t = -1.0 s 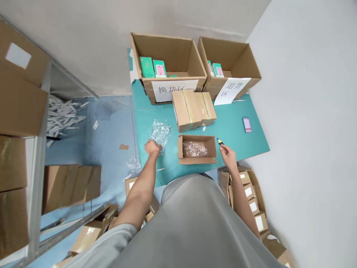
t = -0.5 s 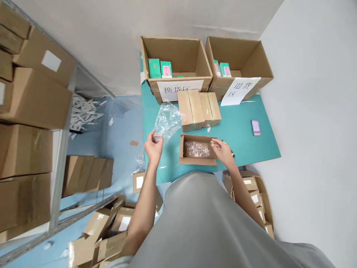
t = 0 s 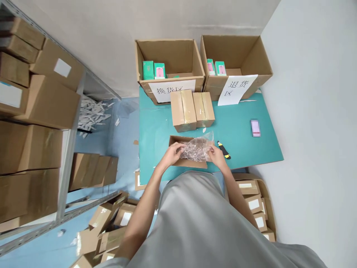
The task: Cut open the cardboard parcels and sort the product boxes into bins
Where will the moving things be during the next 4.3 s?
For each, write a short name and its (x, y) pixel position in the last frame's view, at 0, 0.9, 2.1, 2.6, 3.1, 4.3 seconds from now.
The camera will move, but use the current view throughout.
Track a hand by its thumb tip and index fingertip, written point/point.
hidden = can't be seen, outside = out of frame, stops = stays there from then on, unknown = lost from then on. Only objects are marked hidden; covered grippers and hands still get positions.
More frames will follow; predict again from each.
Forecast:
clear plastic wrap: (197, 149) (194, 150) (132, 175) (98, 187) hidden hidden
open cardboard box with bubble wrap: (188, 152) (189, 149) (148, 164) (120, 179) stops
small taped cardboard parcel: (204, 109) (204, 109) (204, 109) (204, 109) (204, 109) (209, 117)
left hand: (183, 149)/(187, 146) (183, 150)/(186, 145) (97, 204)/(106, 200) (119, 196)/(119, 198) (166, 137)/(164, 137) (198, 139)/(197, 135)
right hand: (207, 148)/(204, 146) (209, 150)/(206, 145) (142, 158)/(144, 159) (138, 167)/(143, 171) (189, 140)/(189, 143) (204, 132)/(217, 124)

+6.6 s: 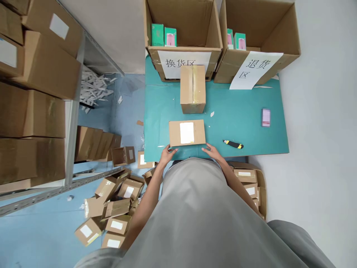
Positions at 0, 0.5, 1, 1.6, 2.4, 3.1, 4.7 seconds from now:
small taped cardboard parcel: (187, 134) (188, 138) (187, 145) (189, 139) (189, 136) (186, 142) (188, 140)
left hand: (178, 148)/(175, 144) (169, 139)/(169, 137) (173, 152)/(172, 148) (171, 146)/(173, 144) (172, 148)/(173, 144) (169, 142)/(168, 141) (172, 140)/(171, 141)
right hand: (200, 147)/(201, 141) (206, 138)/(204, 135) (204, 151)/(203, 148) (205, 140)/(204, 138) (204, 147)/(203, 145) (202, 141)/(202, 141) (203, 140)/(202, 140)

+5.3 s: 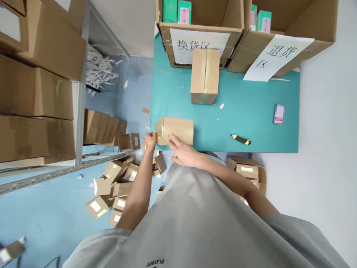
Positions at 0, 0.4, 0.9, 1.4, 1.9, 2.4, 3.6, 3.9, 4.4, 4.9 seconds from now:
small taped cardboard parcel: (175, 132) (176, 131) (194, 133) (198, 125) (197, 133) (199, 127) (199, 124) (199, 130) stops
left hand: (154, 131)/(156, 133) (159, 129)/(159, 129) (180, 129)/(175, 129) (183, 134)/(177, 132) (184, 144)/(178, 140) (183, 137)/(180, 135) (182, 115)/(179, 120) (182, 127)/(178, 130) (180, 121)/(176, 118) (198, 92)/(196, 89)
right hand: (168, 157)/(162, 140) (172, 154)/(169, 134) (206, 137)/(206, 137) (212, 138)/(212, 135) (213, 146)/(210, 141) (215, 136)/(212, 135) (213, 116)/(214, 123) (213, 128)/(212, 133) (210, 121)/(212, 121) (213, 89)/(210, 90)

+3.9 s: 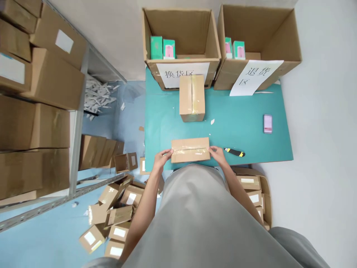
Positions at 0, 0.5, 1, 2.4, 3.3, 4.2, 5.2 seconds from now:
yellow and black utility knife: (235, 153) (235, 153) (235, 153) (229, 150) (179, 152) (194, 149) (222, 148)
small taped cardboard parcel: (190, 150) (190, 150) (189, 149) (189, 149) (184, 150) (187, 149) (197, 148)
larger taped cardboard parcel: (192, 98) (192, 98) (194, 100) (214, 94) stops
left hand: (174, 148)/(172, 150) (173, 141)/(169, 138) (188, 112)/(186, 110) (177, 153)/(169, 141) (174, 155)/(176, 145) (174, 153)/(175, 145) (180, 143)/(178, 145)
right hand: (206, 145)/(206, 149) (202, 138)/(205, 137) (201, 109)/(200, 109) (228, 151)/(227, 148) (179, 154)/(185, 151) (191, 152)/(193, 151) (218, 150)/(219, 148)

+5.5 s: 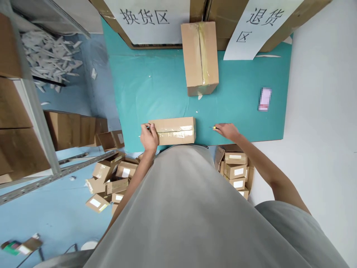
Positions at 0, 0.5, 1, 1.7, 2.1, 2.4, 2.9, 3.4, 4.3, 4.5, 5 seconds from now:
yellow and black utility knife: (218, 129) (197, 134) (208, 128) (175, 136) (170, 137) (172, 143) (171, 143) (173, 146) (179, 147) (198, 130) (202, 127)
small taped cardboard parcel: (173, 131) (165, 131) (186, 127) (185, 127) (184, 126) (185, 128) (185, 128) (184, 126) stops
left hand: (153, 123)/(151, 127) (140, 124)/(140, 126) (163, 120)/(166, 115) (167, 125)/(168, 121) (168, 125)/(169, 120) (168, 125)/(169, 122) (166, 125)/(167, 121) (166, 120)/(166, 119) (173, 135)/(168, 120) (172, 135)/(170, 119) (171, 131)/(169, 119)
right hand: (213, 130)/(215, 130) (187, 128)/(191, 132) (194, 123)/(202, 125) (171, 139)/(174, 129) (167, 139)/(172, 129) (170, 146)/(174, 136) (170, 146)/(174, 138) (176, 152)/(176, 143) (184, 150)/(181, 143) (195, 133)/(196, 123) (197, 130)/(200, 120)

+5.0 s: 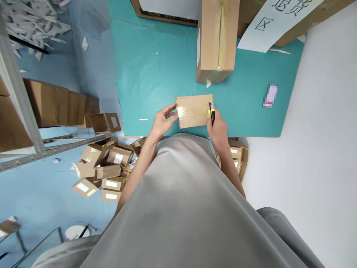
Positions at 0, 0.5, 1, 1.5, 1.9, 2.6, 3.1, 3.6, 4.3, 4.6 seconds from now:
yellow and black utility knife: (212, 114) (184, 124) (178, 119) (176, 119) (219, 123) (215, 116) (212, 115) (215, 119) (203, 115) (210, 108)
small taped cardboard parcel: (195, 111) (195, 111) (193, 112) (194, 112) (193, 110) (194, 109) (194, 109) (193, 109) (172, 113) (183, 109)
left hand: (179, 115)/(177, 102) (181, 107)/(181, 99) (181, 107)/(182, 99) (180, 107)/(181, 100) (205, 115)/(211, 111) (209, 113)/(210, 113) (208, 113)/(210, 114) (207, 113)/(209, 111) (156, 114)/(158, 102) (162, 112)/(161, 102)
right hand: (207, 116)/(209, 107) (183, 126)/(182, 117) (181, 126)/(183, 118) (181, 132)/(179, 120) (217, 123)/(219, 114) (216, 117)/(214, 108) (214, 122)/(215, 113) (216, 120)/(219, 111) (200, 109)/(199, 112) (207, 110)/(206, 111)

